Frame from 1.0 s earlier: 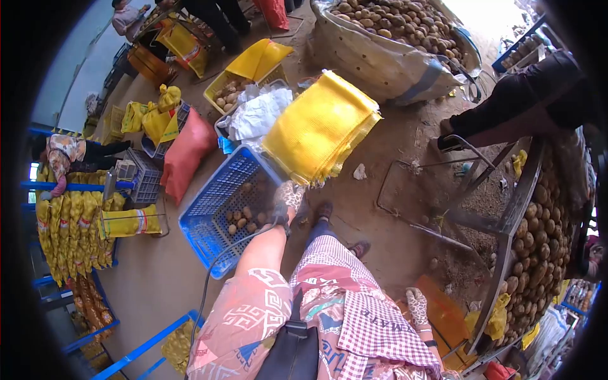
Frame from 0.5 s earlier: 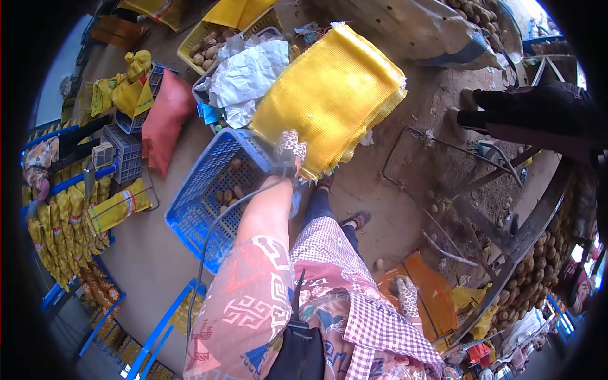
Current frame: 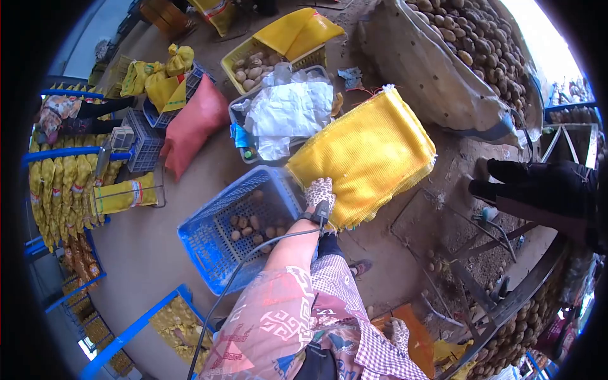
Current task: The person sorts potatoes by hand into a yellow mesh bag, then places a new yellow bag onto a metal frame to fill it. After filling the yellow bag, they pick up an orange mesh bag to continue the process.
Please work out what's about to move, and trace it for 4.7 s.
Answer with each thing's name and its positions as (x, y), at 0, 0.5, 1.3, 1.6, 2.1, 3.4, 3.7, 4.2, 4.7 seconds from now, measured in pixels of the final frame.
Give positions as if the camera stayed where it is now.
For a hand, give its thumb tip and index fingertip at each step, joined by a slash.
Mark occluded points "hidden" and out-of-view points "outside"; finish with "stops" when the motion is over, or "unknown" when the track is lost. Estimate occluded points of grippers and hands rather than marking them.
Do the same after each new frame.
yellow mesh bag: (363, 157) (362, 160) (461, 175) (485, 288) (422, 328) (433, 324) (462, 293) (457, 293) (480, 278)
left hand: (334, 195)/(327, 180) (330, 191)/(324, 186) (492, 193)/(495, 196) (454, 317)/(447, 303) (424, 331)/(438, 322) (495, 345)/(479, 328) (472, 325)/(471, 302) (459, 314)/(458, 298) (489, 279)/(491, 270)
right hand: (394, 320)/(390, 319) (398, 313)/(396, 310) (440, 325)/(449, 320) (457, 340)/(486, 336) (418, 364)/(445, 351) (457, 345)/(461, 342) (442, 342)/(451, 330) (472, 313)/(471, 304) (503, 301)/(521, 292)

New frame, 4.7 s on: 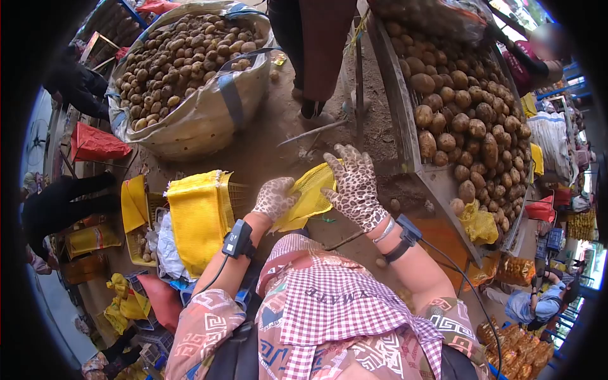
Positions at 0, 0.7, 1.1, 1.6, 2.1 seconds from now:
yellow mesh bag: (308, 195) (324, 149) (321, 145) (323, 152) (331, 167)
left hand: (296, 194)/(293, 186) (293, 155)/(294, 148) (296, 154)/(290, 144) (298, 154)/(297, 146) (305, 180)/(301, 167)
right hand: (330, 185)/(331, 155) (355, 133)/(354, 129) (350, 127)/(345, 119) (354, 139)/(347, 128) (362, 167)/(361, 155)

